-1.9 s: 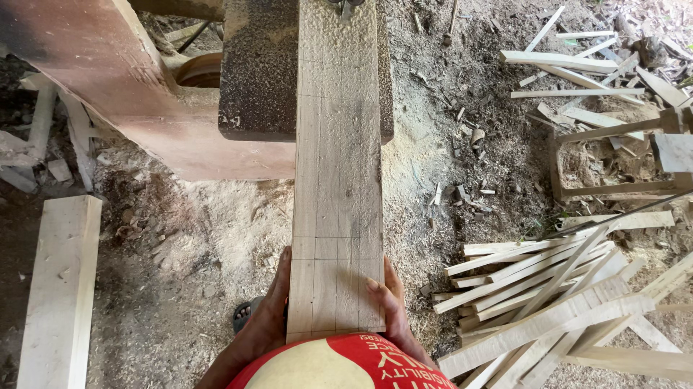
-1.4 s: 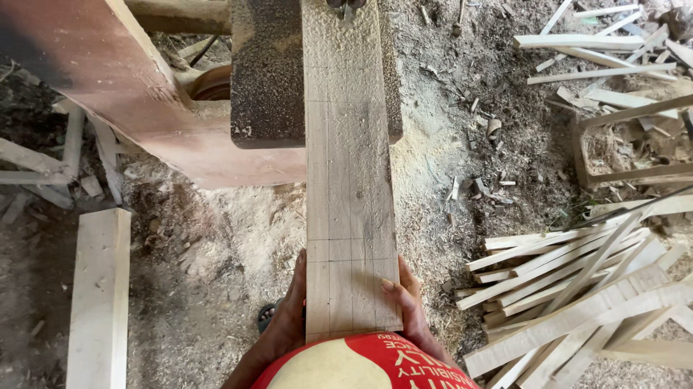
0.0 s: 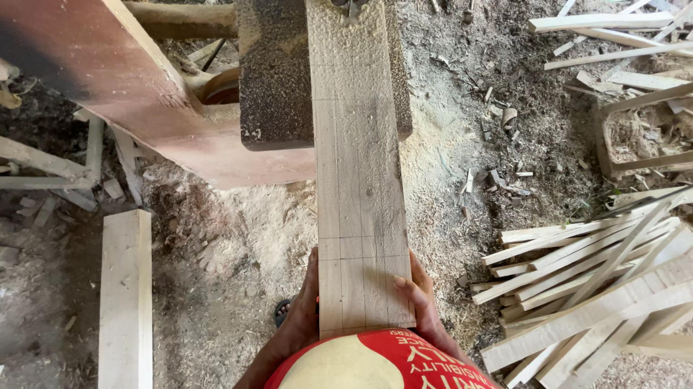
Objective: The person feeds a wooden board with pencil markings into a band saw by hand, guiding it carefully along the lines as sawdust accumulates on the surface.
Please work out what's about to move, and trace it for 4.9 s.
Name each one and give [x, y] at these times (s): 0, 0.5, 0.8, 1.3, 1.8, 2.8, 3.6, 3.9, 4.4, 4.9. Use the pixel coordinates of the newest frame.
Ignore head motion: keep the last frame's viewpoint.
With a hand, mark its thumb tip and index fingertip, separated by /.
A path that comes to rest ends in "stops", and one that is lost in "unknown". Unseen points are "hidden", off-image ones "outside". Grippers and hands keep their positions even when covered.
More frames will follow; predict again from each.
wooden board with pencil markings: [357, 168] [360, 167] [361, 164] [360, 166] [359, 165] [360, 165] [357, 179] [357, 173] [349, 187] [362, 184]
left hand: [354, 327]/[313, 251] [355, 329]/[311, 252] [354, 327]/[311, 250] [355, 328]/[311, 250] [354, 335]/[311, 251] [355, 335]/[314, 249] [353, 319]/[310, 245] [357, 312]/[314, 242] [358, 304]/[317, 242] [355, 328]/[318, 261]
right hand: [400, 282]/[399, 245] [403, 283]/[399, 249] [406, 279]/[410, 250] [404, 277]/[411, 248] [383, 328]/[401, 281] [399, 282]/[397, 244] [400, 303]/[415, 274] [392, 309]/[409, 283] stops

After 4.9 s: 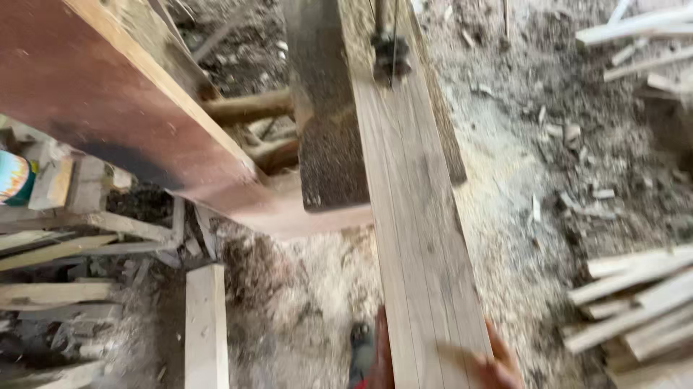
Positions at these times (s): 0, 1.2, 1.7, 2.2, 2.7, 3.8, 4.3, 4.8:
wooden board with pencil markings: [414, 211] [404, 193] [404, 193] [409, 187] stops
left hand: [432, 374]/[382, 305] [439, 388]/[376, 304] [438, 388]/[376, 303] [441, 385]/[378, 298] [434, 388]/[381, 298] unknown
right hand: [473, 342]/[478, 306] [472, 337]/[469, 291] [471, 341]/[473, 288] [480, 334]/[481, 290] [482, 334]/[482, 291] [477, 334]/[483, 288] [465, 355]/[475, 322] [478, 342]/[472, 301]

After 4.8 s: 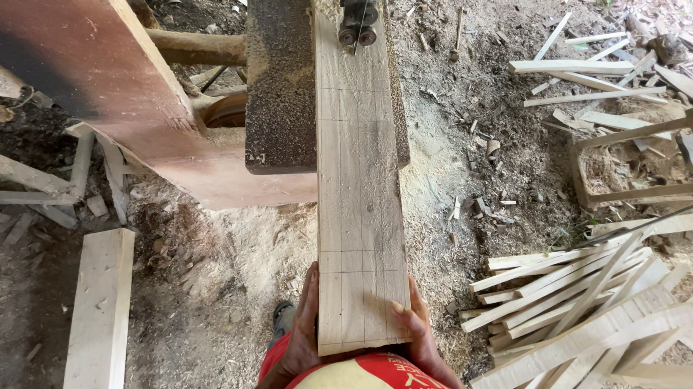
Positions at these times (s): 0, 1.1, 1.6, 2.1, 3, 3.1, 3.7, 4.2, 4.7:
right hand: [397, 319]/[397, 285] [394, 313]/[393, 280] [396, 308]/[405, 276] [397, 313]/[408, 280] [375, 336]/[391, 296] [368, 358]/[395, 305] [397, 307]/[401, 270] [391, 313]/[398, 272] [395, 317]/[398, 277]

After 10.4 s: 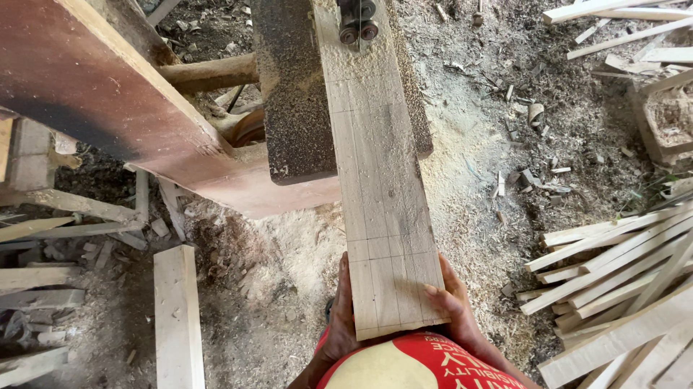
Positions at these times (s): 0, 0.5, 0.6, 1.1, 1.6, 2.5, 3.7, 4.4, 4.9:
left hand: [395, 340]/[344, 263] [395, 341]/[343, 259] [395, 340]/[343, 259] [395, 339]/[343, 260] [393, 339]/[343, 259] [380, 303]/[340, 256] [391, 313]/[349, 263] [405, 337]/[354, 266] [400, 335]/[350, 262]
right hand: [429, 295]/[430, 251] [434, 293]/[437, 253] [433, 293]/[436, 253] [433, 292]/[440, 251] [430, 292]/[434, 251] [422, 287]/[432, 254] [433, 292]/[446, 266] [439, 295]/[447, 262] [433, 286]/[447, 255]

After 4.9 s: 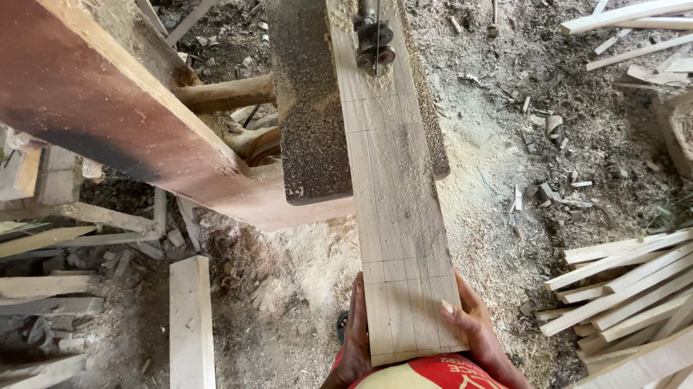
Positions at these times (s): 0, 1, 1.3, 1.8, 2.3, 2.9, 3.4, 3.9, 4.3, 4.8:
right hand: [443, 307]/[456, 272] [443, 307]/[454, 269] [442, 305]/[452, 269] [440, 307]/[448, 267] [442, 305]/[449, 267] [442, 306]/[452, 267] [441, 304]/[449, 267] [441, 303]/[451, 267] [441, 306]/[450, 265] [439, 306]/[444, 265]

